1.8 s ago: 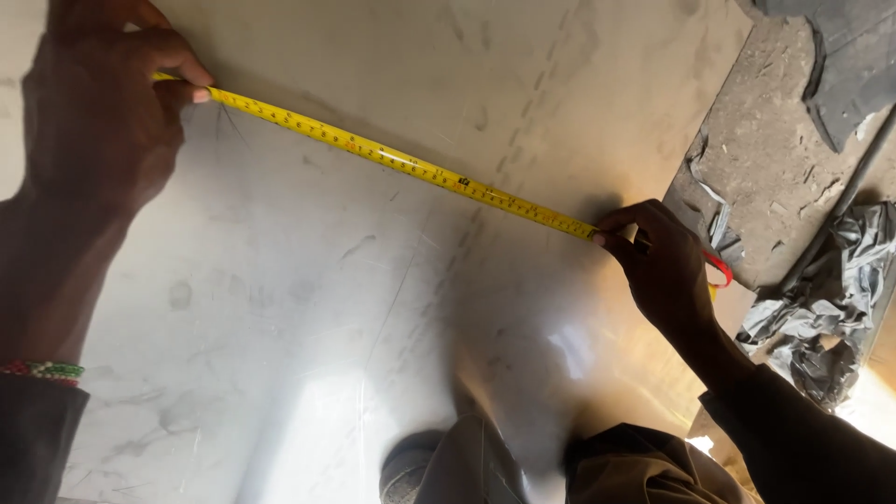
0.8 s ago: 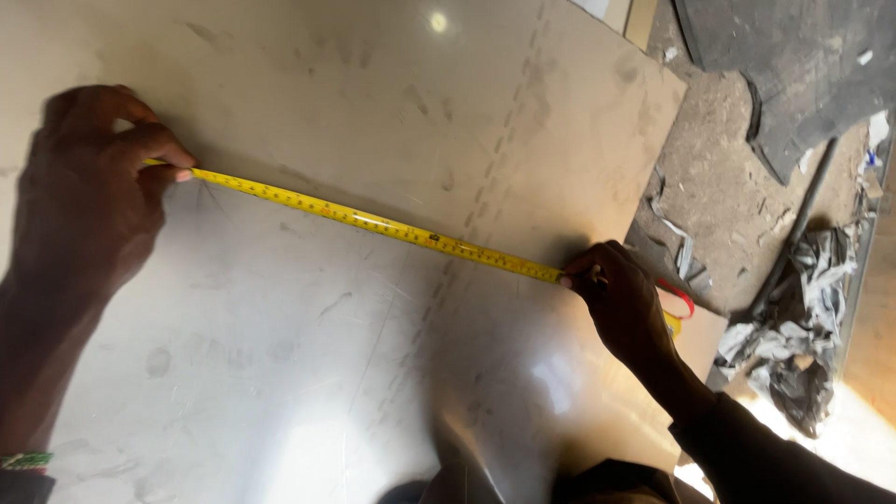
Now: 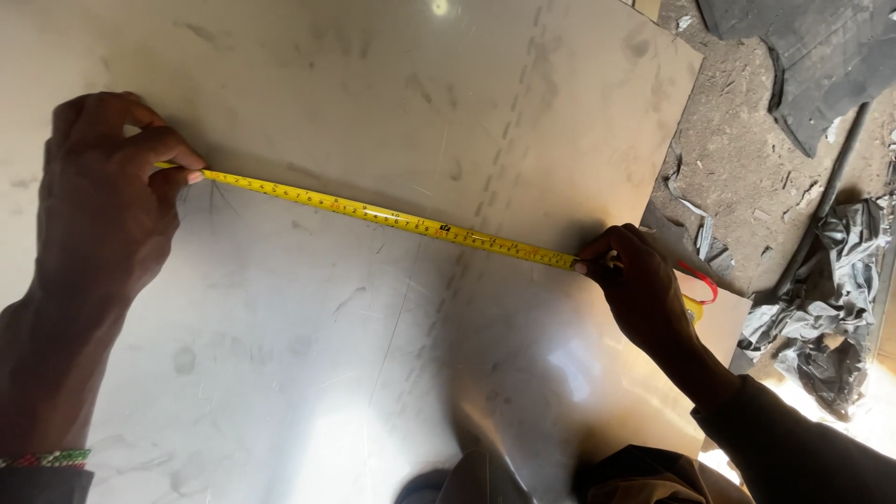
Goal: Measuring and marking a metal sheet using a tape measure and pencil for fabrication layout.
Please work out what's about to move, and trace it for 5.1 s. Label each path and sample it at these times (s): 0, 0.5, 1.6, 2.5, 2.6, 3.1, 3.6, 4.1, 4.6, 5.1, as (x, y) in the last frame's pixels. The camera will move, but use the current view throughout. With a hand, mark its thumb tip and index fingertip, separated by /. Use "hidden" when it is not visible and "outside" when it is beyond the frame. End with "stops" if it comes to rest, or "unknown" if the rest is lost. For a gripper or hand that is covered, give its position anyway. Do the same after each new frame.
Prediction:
yellow tape measure: (434, 228) (433, 228) (508, 246) (505, 243) stops
short pencil: hidden hidden hidden (562, 261) (554, 261) (534, 262) (533, 264) (547, 257) (532, 255) (544, 275)
left hand: (186, 171)/(196, 164) (187, 168)/(198, 167) (481, 233)/(488, 241) (469, 221)/(476, 243) (468, 219)/(475, 242) (467, 219)/(471, 241) (463, 217)/(469, 242) (467, 216)/(468, 240) (461, 216)/(468, 239) (457, 222)/(469, 240)
right hand: (584, 265)/(590, 266) (586, 265)/(591, 264) (586, 264)/(592, 266) (550, 260)/(530, 262) (542, 258)/(525, 258) (523, 267)/(513, 256) (521, 262)/(512, 255) (536, 261)/(527, 258) (522, 260)/(514, 257) (545, 290)/(529, 300)

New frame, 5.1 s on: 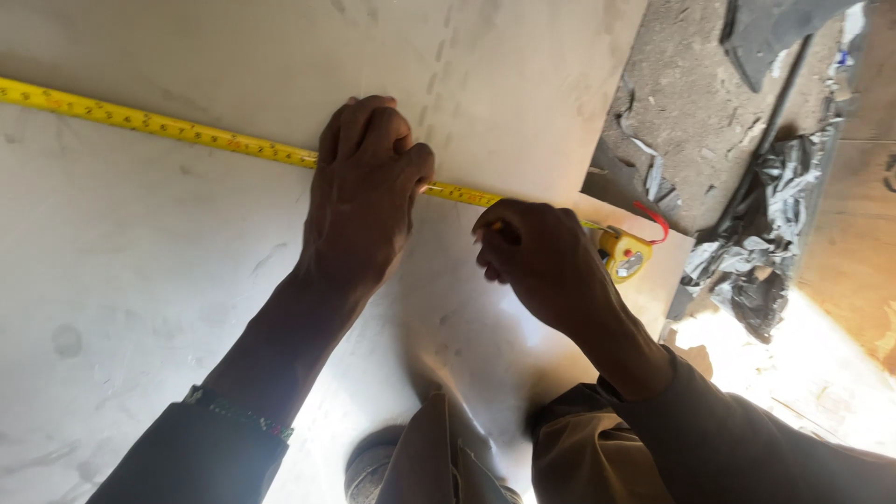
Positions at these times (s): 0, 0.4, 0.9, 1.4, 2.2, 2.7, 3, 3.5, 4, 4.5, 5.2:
yellow tape measure: (442, 190) (446, 190) (446, 189) (444, 190) (447, 187) (446, 191) (444, 222) (464, 355) outside outside outside
short pencil: (494, 225) (501, 203) (498, 205) (496, 205) (499, 203) hidden hidden hidden hidden hidden hidden
left hand: (393, 168)/(406, 189) (404, 164)/(411, 187) (401, 165)/(411, 188) (407, 162)/(413, 188) (411, 160)/(417, 184) (404, 168)/(410, 190) (404, 219)/(408, 217) (400, 396)/(432, 397) outside outside outside
right hand: (495, 242)/(480, 252) (496, 212)/(483, 208) (492, 209)/(480, 206) (489, 209)/(480, 207) (493, 213)/(483, 206) (537, 276)/(524, 291) (589, 239)/(584, 208) (639, 333)/(646, 324) outside outside outside

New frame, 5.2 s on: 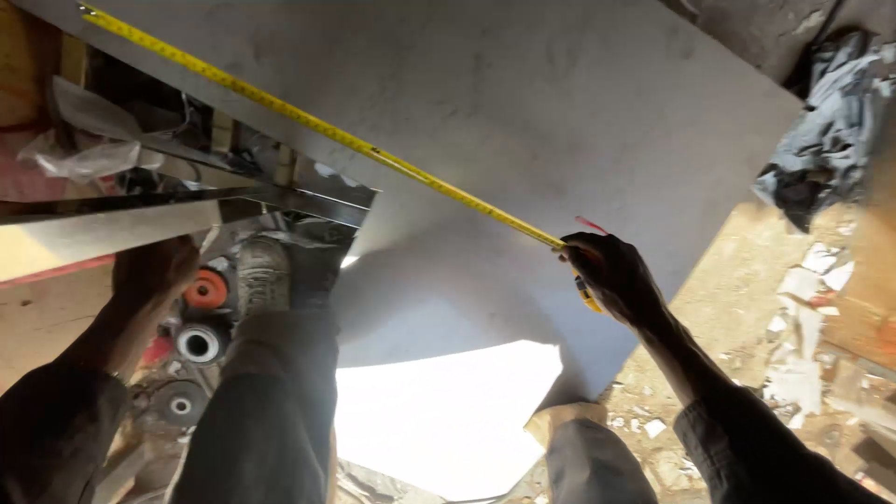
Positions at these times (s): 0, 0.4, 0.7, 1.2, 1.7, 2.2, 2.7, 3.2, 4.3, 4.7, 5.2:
yellow tape measure: (375, 153) (298, 118) (288, 112) (315, 111) (340, 127) (335, 123) (336, 124) (333, 121) (325, 114) stops
left hand: (211, 229)/(203, 213) (170, 105)/(159, 58) (191, 77)/(193, 48) (198, 61)/(192, 50) (188, 58)/(194, 63) (197, 61)/(185, 57) (198, 65)/(185, 57) (192, 59)/(182, 53) (174, 57)/(180, 51) (175, 59)/(179, 52) (179, 63)/(178, 52)
right hand: (574, 250)/(564, 261) (448, 215)/(441, 225) (432, 187)/(426, 195) (473, 182)/(467, 184) (481, 223)/(493, 191) (478, 214)/(480, 199) (478, 217)/(487, 199) (458, 190)/(455, 165) (210, 66)/(218, 70) (213, 67)/(218, 72) (216, 60)/(215, 73)

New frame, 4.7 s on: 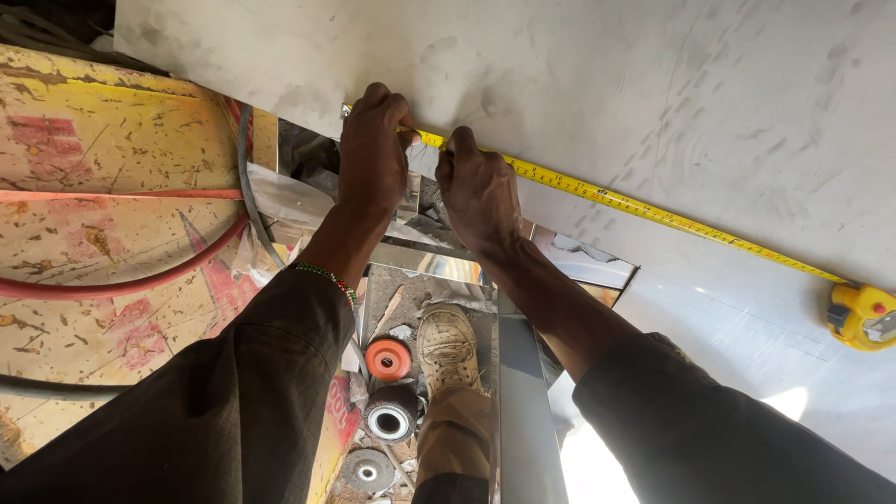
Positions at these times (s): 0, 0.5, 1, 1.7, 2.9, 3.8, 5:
yellow tape measure: (602, 195) (602, 196) (601, 195) (603, 193) (566, 182) (592, 190) (631, 209)
left hand: (394, 144)/(407, 139) (397, 148)/(405, 139) (395, 151)/(405, 140) (398, 146)/(406, 140) (405, 143)/(408, 133) (426, 143)/(433, 138) (430, 146)/(437, 144)
right hand: (449, 152)/(456, 159) (458, 144)/(454, 161) (454, 145)/(457, 156) (460, 157)/(461, 160) (584, 180)/(588, 162) (623, 192)/(612, 191) (816, 274)/(823, 280)

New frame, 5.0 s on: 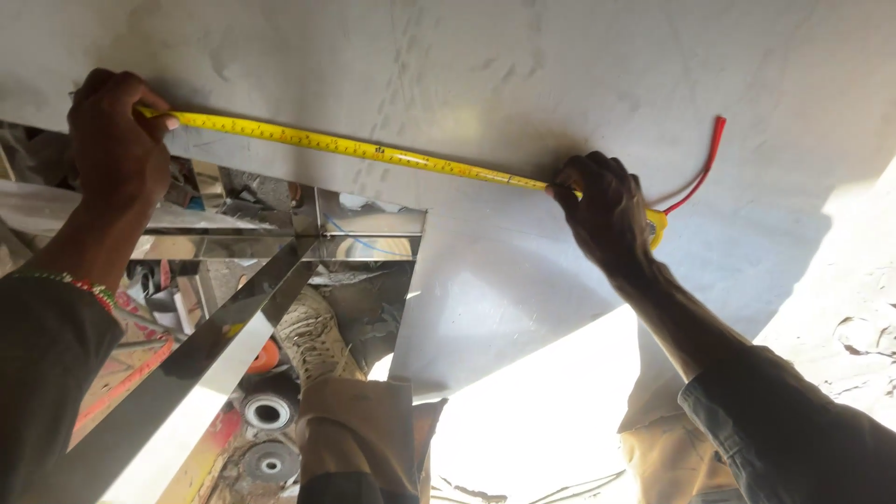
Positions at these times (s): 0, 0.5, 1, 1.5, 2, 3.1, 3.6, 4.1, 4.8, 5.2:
yellow tape measure: (381, 153) (374, 155) (369, 153) (370, 153) (372, 155) (402, 161) (405, 161) (426, 166) stops
left hand: (165, 120)/(163, 116) (161, 119)/(159, 110) (156, 122)/(158, 109) (157, 124)/(152, 103) (277, 322)/(278, 319) (385, 167)/(384, 145) (389, 166)/(391, 150) (406, 162)/(401, 148) (393, 167)/(396, 150) (392, 167)/(397, 152)
right hand: (553, 185)/(561, 190) (483, 179)/(484, 178) (459, 168)/(462, 174) (464, 169)/(466, 168) (456, 172)/(462, 167) (454, 169)/(465, 167) (455, 169)/(463, 167) (469, 154)/(464, 151) (454, 196)/(451, 196) (443, 183)/(445, 194)

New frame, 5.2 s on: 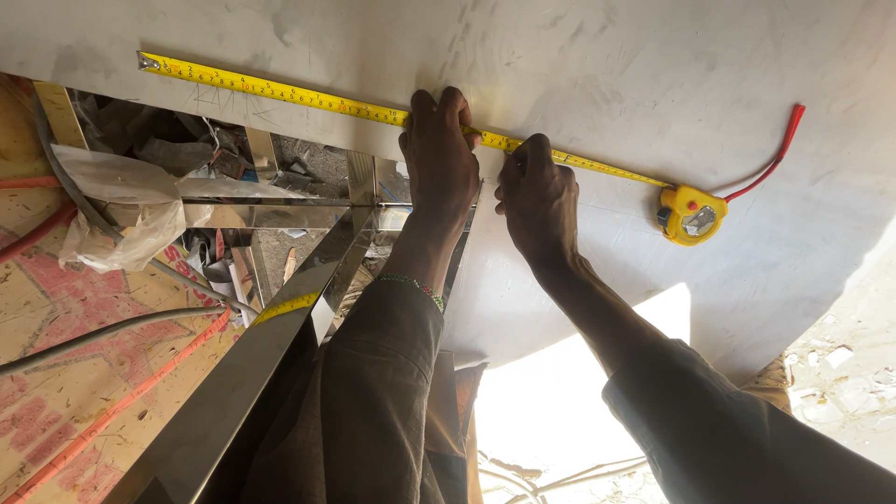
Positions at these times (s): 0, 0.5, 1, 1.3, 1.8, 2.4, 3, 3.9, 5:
yellow tape measure: (487, 139) (490, 138) (489, 138) (491, 140) (491, 138) (491, 139) (492, 137) (494, 138) (619, 149)
short pencil: (516, 156) (518, 156) (515, 154) (527, 158) (548, 165) hidden hidden hidden (832, 171)
left hand: (456, 143)/(465, 127) (461, 141)/(465, 124) (459, 144)/(464, 125) (465, 144)/(468, 127) (457, 140)/(466, 124) (462, 142)/(465, 124) (460, 137)/(467, 125) (459, 144)/(469, 126) (592, 139)/(597, 143)
right hand: (515, 158)/(517, 169) (522, 160)/(525, 172) (521, 161)/(522, 169) (535, 238)/(511, 213) (543, 170)/(531, 174) (535, 160)/(532, 179) (541, 163)/(540, 183) (539, 153)/(544, 172) (827, 216)/(818, 216)

